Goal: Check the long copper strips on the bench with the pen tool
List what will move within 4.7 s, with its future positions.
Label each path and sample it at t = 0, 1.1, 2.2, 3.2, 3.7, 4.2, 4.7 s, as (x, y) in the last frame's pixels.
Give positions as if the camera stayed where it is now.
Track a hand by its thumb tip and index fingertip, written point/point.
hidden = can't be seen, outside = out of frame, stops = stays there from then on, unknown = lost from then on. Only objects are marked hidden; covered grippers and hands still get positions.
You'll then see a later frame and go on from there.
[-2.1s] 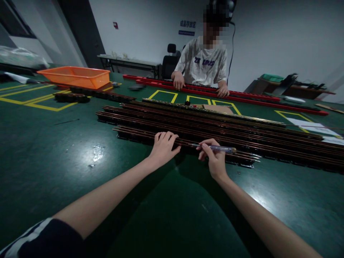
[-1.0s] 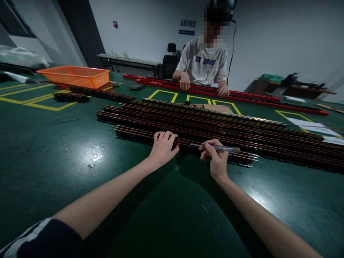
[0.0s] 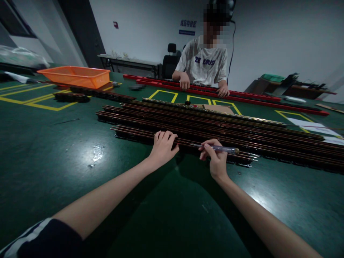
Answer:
long copper strip with black base: (181, 144) (181, 144) (181, 144) (181, 145) (181, 144) (175, 143) (170, 142)
left hand: (177, 144)/(177, 137) (177, 144)/(177, 137) (177, 144)/(177, 138) (177, 145)/(177, 138) (176, 144)/(177, 137) (171, 143)/(177, 136) (165, 144)/(177, 136)

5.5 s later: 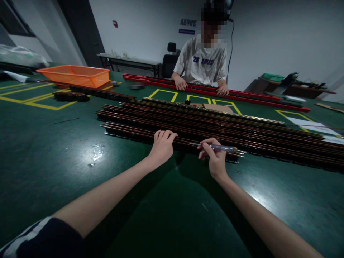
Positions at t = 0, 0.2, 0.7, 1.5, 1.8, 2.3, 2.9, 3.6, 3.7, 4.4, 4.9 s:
left hand: (167, 143)/(177, 136) (168, 142)/(177, 136) (168, 142)/(177, 136) (169, 142)/(177, 136) (169, 142)/(177, 136) (170, 142)/(177, 136) (170, 142)/(177, 136) (177, 143)/(178, 136) (179, 145)/(178, 136) stops

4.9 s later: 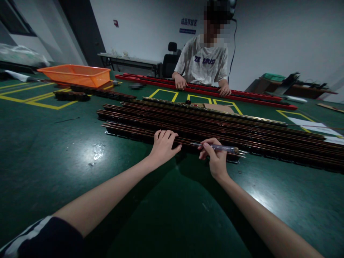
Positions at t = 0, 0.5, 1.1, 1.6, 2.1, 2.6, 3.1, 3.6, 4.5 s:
long copper strip with black base: (171, 141) (171, 141) (168, 141) (167, 141) (167, 141) (167, 141) (167, 141) (167, 141) (162, 139)
left hand: (180, 144)/(177, 137) (179, 144)/(177, 137) (177, 143)/(177, 135) (177, 143)/(177, 136) (177, 143)/(177, 136) (177, 142)/(177, 136) (177, 143)/(177, 136) (177, 142)/(177, 136) (171, 142)/(177, 135)

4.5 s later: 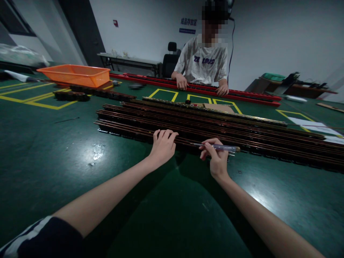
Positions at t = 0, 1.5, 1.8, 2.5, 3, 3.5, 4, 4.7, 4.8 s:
left hand: (171, 141)/(177, 135) (178, 144)/(178, 136) stops

